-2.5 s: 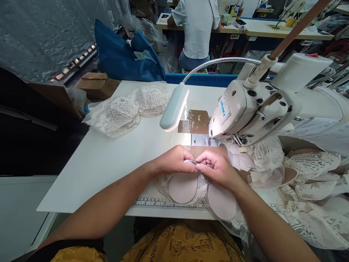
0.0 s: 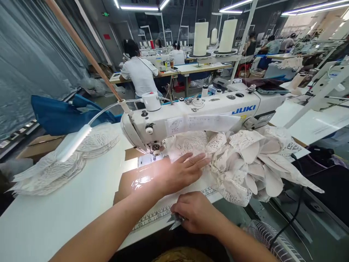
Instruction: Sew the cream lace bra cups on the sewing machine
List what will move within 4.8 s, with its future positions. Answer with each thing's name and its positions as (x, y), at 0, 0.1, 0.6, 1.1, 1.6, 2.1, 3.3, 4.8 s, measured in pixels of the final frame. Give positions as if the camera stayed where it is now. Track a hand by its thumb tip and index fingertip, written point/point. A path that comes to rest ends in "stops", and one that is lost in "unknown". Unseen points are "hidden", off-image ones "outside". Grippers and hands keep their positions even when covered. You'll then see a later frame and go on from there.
black thread snips: (176, 220) (177, 221) (187, 188) (195, 182) stops
cream lace bra cup: (201, 169) (195, 167) (123, 218) (88, 241) (78, 239) (74, 212) (78, 209) (78, 209)
cream lace bra cup: hidden hidden hidden (192, 142) (198, 150) (181, 197) (132, 221) (121, 231)
left hand: (196, 173)/(202, 175) (195, 174)/(197, 178) (118, 188)/(123, 186) (92, 198)/(100, 193) (76, 200)/(86, 194) (74, 184)/(80, 178) (110, 230)/(117, 238) (116, 217)/(119, 225)
right hand: (181, 218)/(173, 214) (181, 219)/(173, 216) (183, 193)/(184, 183) (186, 146)/(181, 140) (203, 145)/(198, 138) (190, 174)/(191, 174) (148, 214)/(145, 216) (136, 230)/(138, 218)

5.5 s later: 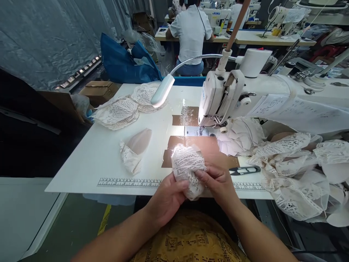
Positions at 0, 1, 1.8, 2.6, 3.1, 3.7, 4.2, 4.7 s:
cream lace bra cup: (135, 149) (135, 149) (135, 149) (135, 149) (135, 149) (135, 149) (135, 149) (132, 142)
cream lace bra cup: (188, 169) (184, 185) (192, 179) (182, 141) (185, 144) (185, 139) (185, 137) (172, 147)
left hand: (187, 181)/(193, 167) (185, 173)/(186, 171) (194, 166)/(191, 170) (201, 147)/(196, 153) (198, 139)/(201, 136) (195, 136)/(200, 131) (192, 139)/(195, 130) (120, 140)/(121, 142)
right hand: (198, 173)/(198, 181) (190, 171)/(192, 176) (195, 164)/(197, 169) (208, 146)/(201, 148) (208, 144)/(200, 139) stops

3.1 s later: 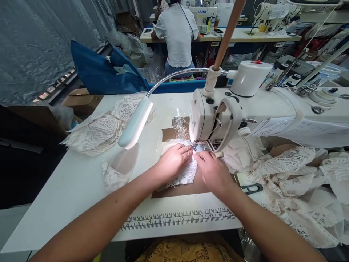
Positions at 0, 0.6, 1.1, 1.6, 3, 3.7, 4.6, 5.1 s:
cream lace bra cup: (120, 167) (120, 167) (120, 167) (116, 168) (243, 197) (191, 226) (194, 217) (180, 228)
cream lace bra cup: (179, 162) (179, 155) (179, 154) (164, 169) (126, 181) (113, 174) stops
left hand: (193, 159)/(196, 154) (189, 155)/(195, 147) (186, 159)/(188, 146) (99, 171)/(102, 171) (131, 197)/(131, 176) (181, 252)/(183, 188) (174, 214)/(190, 196) (172, 240)/(175, 198)
right hand: (204, 162)/(195, 156) (204, 161)/(194, 154) (205, 163)/(195, 156) (203, 165)/(193, 159) (228, 233)/(225, 233) (195, 222)/(190, 213) (198, 206)/(204, 211) (185, 229)/(188, 222)

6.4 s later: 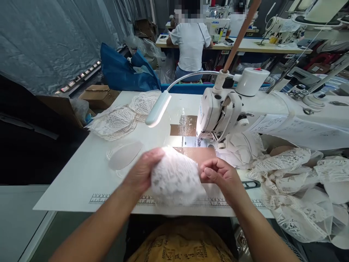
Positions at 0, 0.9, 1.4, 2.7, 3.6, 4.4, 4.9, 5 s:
cream lace bra cup: (176, 180) (184, 150) (185, 144) (187, 172) (185, 162) (184, 156) stops
left hand: (167, 155)/(165, 158) (200, 157)/(197, 162) (198, 149)/(200, 148) (192, 161)/(199, 159) (189, 154)/(197, 147) (189, 154)/(186, 159) (188, 153)/(186, 158) (189, 158)/(189, 160)
right hand: (206, 169)/(204, 169) (208, 162)/(201, 163) (208, 156)/(198, 148) (203, 160)/(203, 165) (206, 157)/(199, 158) (206, 203)/(214, 210) (208, 170)/(198, 167) (210, 173)/(199, 170)

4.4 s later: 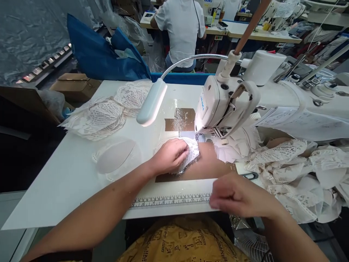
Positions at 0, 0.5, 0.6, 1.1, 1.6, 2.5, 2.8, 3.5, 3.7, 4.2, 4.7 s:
cream lace bra cup: (183, 154) (182, 155) (185, 155) (180, 152) (180, 151) (181, 150) (181, 149) (180, 140) (180, 139) (176, 135) (181, 155)
left hand: (188, 151)/(184, 157) (187, 150)/(185, 156) (188, 156)/(188, 157) (189, 161)/(197, 160) (189, 161)/(195, 159) (193, 160)/(197, 154) (193, 159)/(197, 155) (187, 150)/(195, 144) (188, 150)/(197, 147) (185, 142)/(195, 138) (186, 147)/(188, 144)
right hand: (210, 203)/(217, 208) (208, 166)/(197, 164) (210, 169)/(199, 166) (206, 174)/(202, 175) (212, 173)/(218, 183) (211, 167)/(200, 164) (210, 166)/(201, 165) (206, 156)/(198, 152) (206, 156)/(197, 151) (206, 153)/(196, 144) (206, 152)/(197, 144)

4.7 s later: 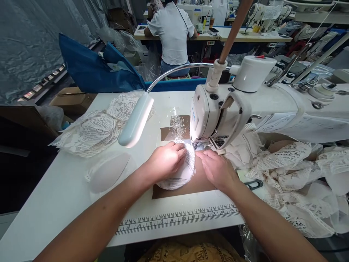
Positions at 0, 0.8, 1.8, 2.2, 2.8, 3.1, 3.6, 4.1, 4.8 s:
cream lace bra cup: (179, 166) (180, 167) (180, 157) (178, 149) (177, 145) stops
left hand: (184, 157)/(186, 153) (190, 161)/(195, 157) (189, 161)/(195, 155) (190, 159)/(196, 153) (189, 164)/(194, 158) (188, 164)/(192, 160) (184, 162)/(195, 158) (190, 165)/(196, 158) (189, 165)/(194, 163)
right hand: (206, 161)/(196, 153) (208, 163)/(196, 157) (204, 161)/(195, 154) (206, 162)/(196, 157) (205, 159)/(197, 152) (206, 161)/(195, 154) (207, 166)/(195, 162) (206, 163)/(196, 156) (206, 162)/(196, 156)

